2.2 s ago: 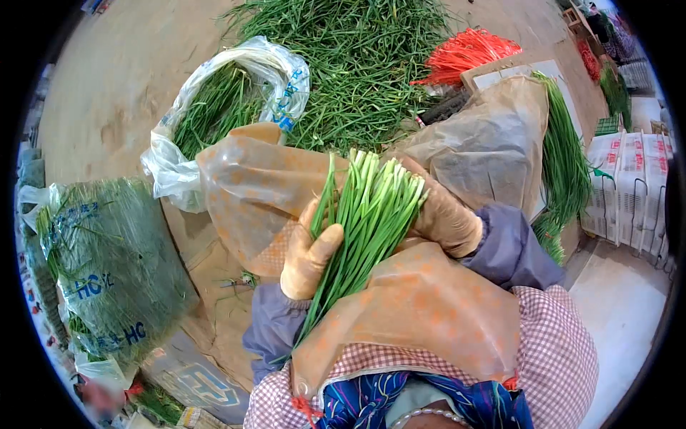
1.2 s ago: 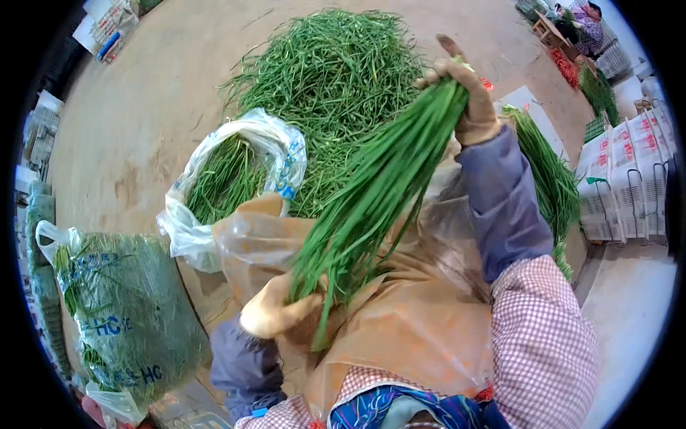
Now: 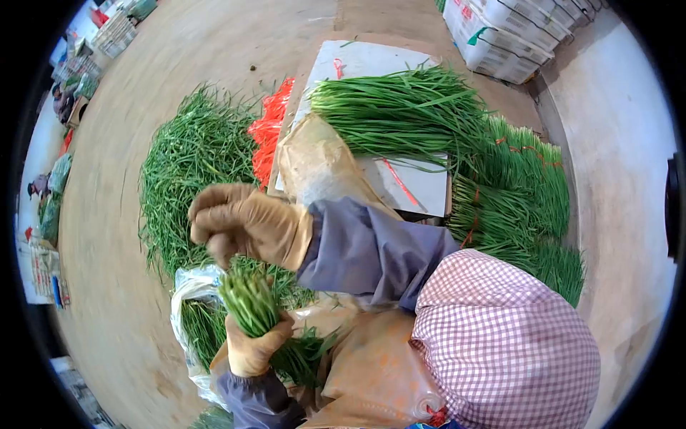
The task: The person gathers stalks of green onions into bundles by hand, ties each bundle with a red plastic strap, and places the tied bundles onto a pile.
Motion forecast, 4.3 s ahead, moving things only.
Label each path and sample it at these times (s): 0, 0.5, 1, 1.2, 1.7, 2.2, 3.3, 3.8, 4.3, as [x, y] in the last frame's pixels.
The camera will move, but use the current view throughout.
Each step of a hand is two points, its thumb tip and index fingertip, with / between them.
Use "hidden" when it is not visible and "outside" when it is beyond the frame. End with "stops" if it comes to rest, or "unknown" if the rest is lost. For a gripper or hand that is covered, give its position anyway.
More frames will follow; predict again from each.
handful of green onions: [268, 327] [209, 290] [331, 185] [390, 129] [371, 131] hidden hidden hidden hidden
large bundle of green onions: [397, 113] [397, 113] [397, 113] [397, 113] [397, 113] [395, 104] [397, 106] [391, 124] [379, 159]
red plastic strap: [394, 176] [394, 176] [394, 176] [394, 176] [394, 176] [394, 176] [375, 119] [374, 132] [324, 181]
left hand: [285, 322]/[272, 291] [177, 265]/[182, 247] [241, 122]/[231, 115] [168, 139]/[172, 128] [321, 142]/[302, 116] [359, 131]/[385, 98] [378, 133]/[380, 95] [372, 126]/[377, 96] [326, 162]/[338, 121]
right hand: [202, 218]/[195, 218] [237, 325]/[210, 250] [353, 224]/[316, 146] [425, 160]/[390, 102] [407, 140]/[371, 103] [411, 130]/[398, 100] [416, 50]/[414, 52] [350, 80]/[353, 81] [344, 105]/[348, 108]

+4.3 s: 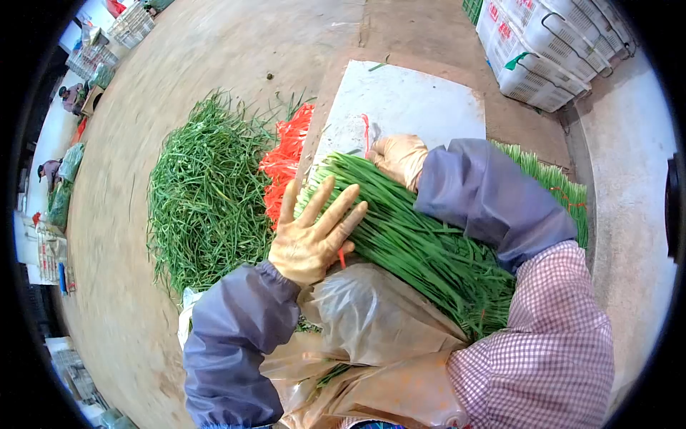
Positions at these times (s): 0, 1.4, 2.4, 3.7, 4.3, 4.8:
large bundle of green onions: [405, 231] [385, 228] [401, 236] [392, 247] [370, 213] [369, 212]
red plastic strap: [342, 257] [331, 247] [377, 185] [365, 220] [366, 211] [363, 217]
left hand: [345, 246]/[364, 204] [350, 252]/[353, 244] [374, 205]/[365, 206] [354, 191]/[360, 177] [252, 204]/[262, 186] [255, 189]/[274, 171]
right hand: [371, 158]/[375, 158] [376, 151]/[375, 145] [375, 192]/[371, 182] [370, 200]/[373, 191] [374, 193]/[373, 193] [370, 203]/[372, 202]

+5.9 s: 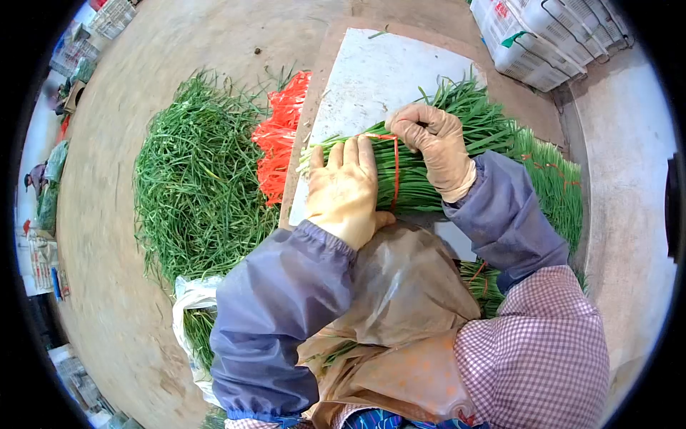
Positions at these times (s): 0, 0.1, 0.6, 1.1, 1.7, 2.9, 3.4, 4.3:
large bundle of green onions: [413, 166] [414, 167] [416, 162] [425, 161] [487, 113] [422, 110] stops
red plastic strap: [396, 156] [398, 161] [387, 187] [393, 204] hidden hidden [406, 187] [404, 184]
left hand: [388, 211]/[362, 137] [379, 204]/[359, 139] [381, 205]/[367, 132] [410, 193]/[379, 137] [453, 237]/[382, 64] [376, 191]/[364, 117] [375, 185]/[355, 106] [384, 179]/[345, 117]
right hand: [394, 126]/[393, 129] [403, 133]/[400, 142] [413, 233]/[411, 241] [398, 221]/[391, 221] [423, 171]/[419, 146] [410, 140]/[388, 163] [440, 215]/[425, 244] [421, 234]/[415, 241]

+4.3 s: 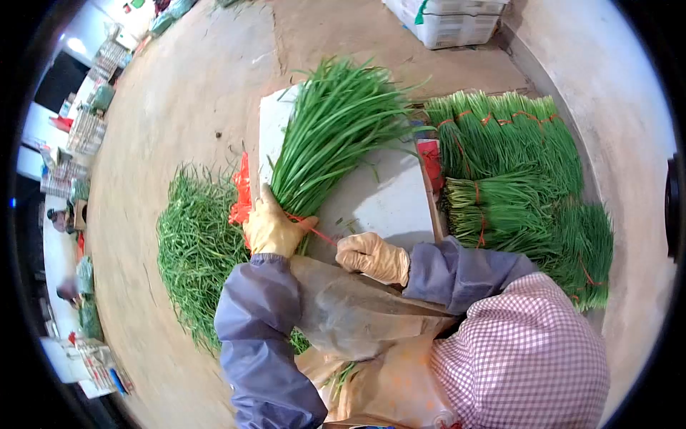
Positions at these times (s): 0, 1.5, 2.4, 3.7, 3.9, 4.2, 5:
large bundle of green onions: [316, 156] [328, 194] [326, 199] [338, 190] [337, 189] [338, 185] [328, 192]
red plastic strap: [311, 228] [301, 242] [300, 243] [325, 247] [323, 245] [326, 244] [341, 240]
left hand: [311, 224]/[264, 191] [315, 253]/[280, 200] [311, 261]/[275, 204] [308, 246]/[284, 193] [310, 246]/[286, 194] [308, 248]/[288, 192] [302, 249]/[282, 200]
right hand: [336, 263]/[344, 267] [331, 200]/[337, 182] [326, 182]/[334, 173] [370, 157]/[366, 166] [382, 133]/[375, 133] [357, 144]/[357, 139] [344, 157]/[346, 160]

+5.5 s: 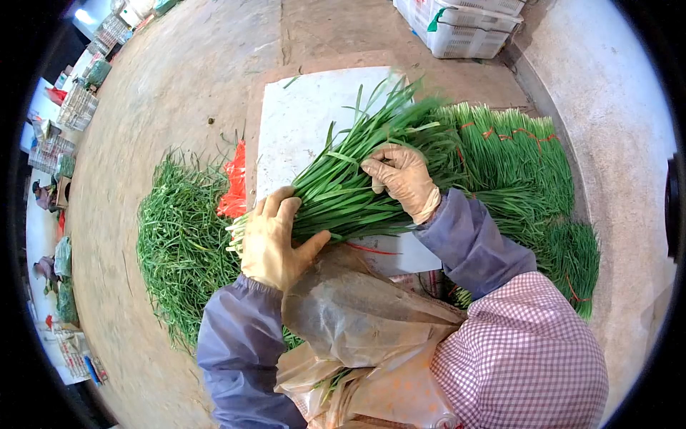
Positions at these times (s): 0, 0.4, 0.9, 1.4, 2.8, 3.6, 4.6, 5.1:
large bundle of green onions: [343, 191] [348, 188] [363, 180] [364, 182] [362, 189] [345, 192] [334, 203] [343, 203]
red plastic strap: [356, 246] [357, 246] [361, 245] [364, 243] [364, 245] [368, 249] [284, 236] [287, 244]
left hand: [319, 236]/[302, 195] [326, 233]/[323, 190] [327, 232]/[322, 192] [326, 229]/[322, 192] [326, 230]/[321, 194] [320, 231]/[306, 191] [296, 260]/[269, 220] [296, 266]/[279, 237]
right hand: [364, 164]/[366, 170] [403, 149]/[404, 155] [455, 186]/[447, 190] [463, 130]/[457, 143] [417, 187]/[410, 207] [352, 205]/[355, 197] [326, 273]/[327, 248] [362, 239]/[340, 192]

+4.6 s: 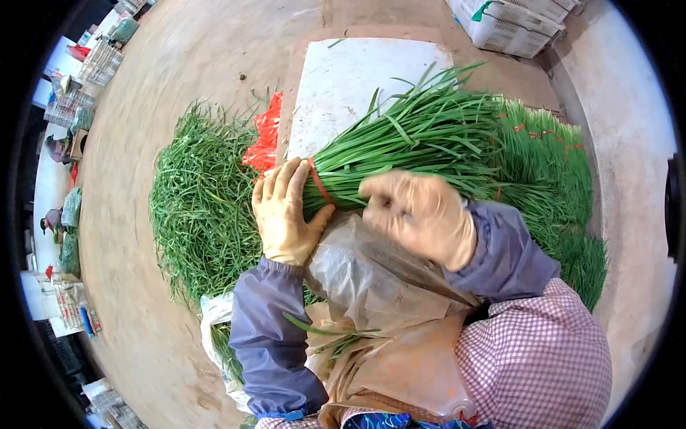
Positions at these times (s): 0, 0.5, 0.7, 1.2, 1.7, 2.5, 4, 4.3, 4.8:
large bundle of green onions: [375, 156] [385, 156] [397, 154] [415, 141] [393, 143] [386, 138] stops
red plastic strap: [318, 182] [322, 189] [324, 179] [411, 200] [420, 199] stops
left hand: [326, 209]/[306, 162] [328, 215]/[315, 180] [340, 189]/[326, 158] [392, 112]/[366, 113] [366, 112]/[345, 125] [353, 108]/[352, 126] [358, 109]/[356, 129] stops
right hand: [368, 217]/[370, 193] [397, 197]/[384, 145] [458, 172]/[457, 130] [494, 154]/[490, 144] [480, 140]/[479, 129] [391, 162]/[393, 134] [394, 86]/[397, 83] [416, 70]/[416, 72] [400, 87]/[398, 80]

